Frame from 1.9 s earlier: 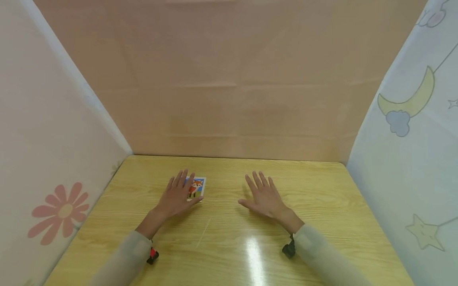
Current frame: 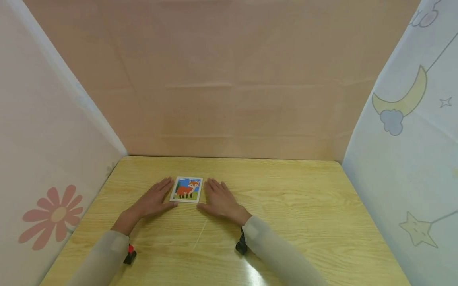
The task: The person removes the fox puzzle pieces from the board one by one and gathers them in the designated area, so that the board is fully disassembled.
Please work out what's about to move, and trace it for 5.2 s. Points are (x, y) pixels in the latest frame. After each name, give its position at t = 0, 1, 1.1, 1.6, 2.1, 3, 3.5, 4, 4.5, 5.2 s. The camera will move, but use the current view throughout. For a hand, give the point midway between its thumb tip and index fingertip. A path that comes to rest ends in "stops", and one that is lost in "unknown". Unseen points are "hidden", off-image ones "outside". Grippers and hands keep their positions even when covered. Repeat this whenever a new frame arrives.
fox puzzle board with white frame: (186, 189) (186, 190) (187, 190) (190, 193) (197, 195) (216, 198) (228, 202) (241, 207) (250, 213) (252, 217)
blue sky and treetop puzzle piece: (180, 182) (180, 182) (181, 183) (183, 185) (190, 187) (209, 191) (221, 194) (233, 199) (241, 204) (243, 208)
blue sky and fox ear puzzle piece: (188, 182) (187, 183) (188, 183) (191, 185) (198, 187) (217, 190) (229, 194) (241, 198) (250, 204) (252, 207)
fox head corner puzzle piece: (195, 183) (195, 183) (196, 184) (198, 186) (206, 188) (225, 191) (237, 195) (249, 199) (258, 205) (260, 208)
left hand: (176, 194) (176, 194) (176, 194) (178, 197) (185, 199) (205, 204) (217, 208) (229, 213) (237, 220) (240, 223)
right hand: (203, 195) (200, 195) (201, 195) (204, 197) (212, 201) (232, 205) (246, 209) (259, 214) (268, 220) (270, 225)

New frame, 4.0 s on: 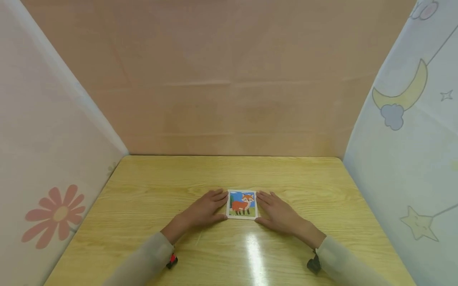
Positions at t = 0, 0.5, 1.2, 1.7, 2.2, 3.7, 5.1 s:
fox puzzle board with white frame: (242, 204) (251, 210) (253, 214) stops
blue sky and treetop puzzle piece: (234, 196) (242, 201) stops
blue sky and fox ear puzzle piece: (242, 195) (251, 201) stops
fox head corner puzzle piece: (250, 196) (258, 202) (261, 205) (261, 205) (260, 206) hidden hidden
left hand: (230, 210) (238, 217) (240, 220) (241, 220) (244, 225) (254, 244) (254, 244)
right hand: (260, 211) (269, 217) (271, 221) (271, 219) (267, 208) (246, 206) (246, 208)

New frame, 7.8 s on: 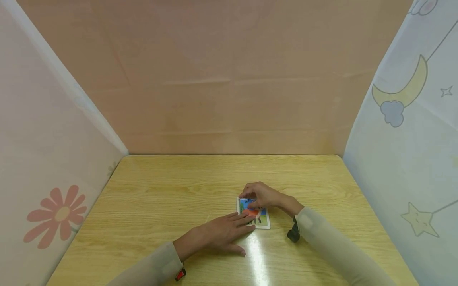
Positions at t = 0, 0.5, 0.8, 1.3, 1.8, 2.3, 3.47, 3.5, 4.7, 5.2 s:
blue sky and treetop puzzle piece: (244, 203) (243, 202) (244, 202) (246, 200) (253, 199) (262, 198) (280, 198) stops
right hand: (246, 206) (246, 205) (246, 204) (251, 203) (258, 202) (268, 200) (286, 200) (286, 200) (287, 201) (278, 198)

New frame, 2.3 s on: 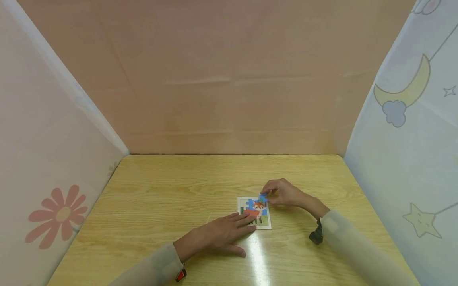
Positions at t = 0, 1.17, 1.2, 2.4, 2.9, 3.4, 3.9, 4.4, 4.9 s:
blue sky and treetop puzzle piece: (263, 199) (281, 198) (281, 198) (282, 198) (281, 197) hidden hidden hidden hidden
right hand: (269, 201) (287, 201) (287, 201) (288, 201) (279, 198) (267, 200) (257, 204) (255, 207) (255, 208)

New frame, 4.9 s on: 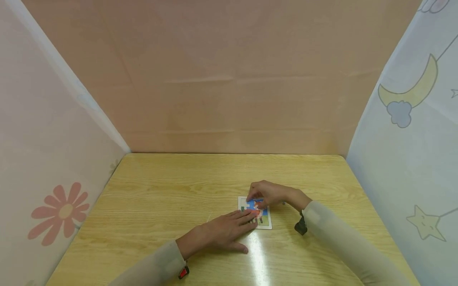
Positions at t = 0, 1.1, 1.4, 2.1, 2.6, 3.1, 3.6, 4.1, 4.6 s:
blue sky and fox ear puzzle piece: (253, 203) (253, 203) (253, 203) (253, 203) (254, 203) (258, 202) (264, 200) (275, 198) (286, 197)
right hand: (256, 208) (256, 208) (256, 207) (256, 205) (257, 205) (262, 203) (268, 202) (280, 201) (292, 200)

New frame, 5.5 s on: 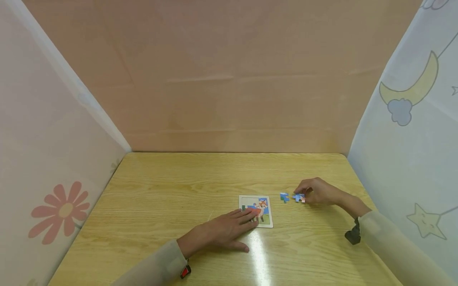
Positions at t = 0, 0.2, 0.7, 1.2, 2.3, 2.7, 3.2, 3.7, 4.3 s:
right hand: (306, 200) (306, 200) (305, 199) (304, 199) (277, 200) (268, 204) (267, 207) stops

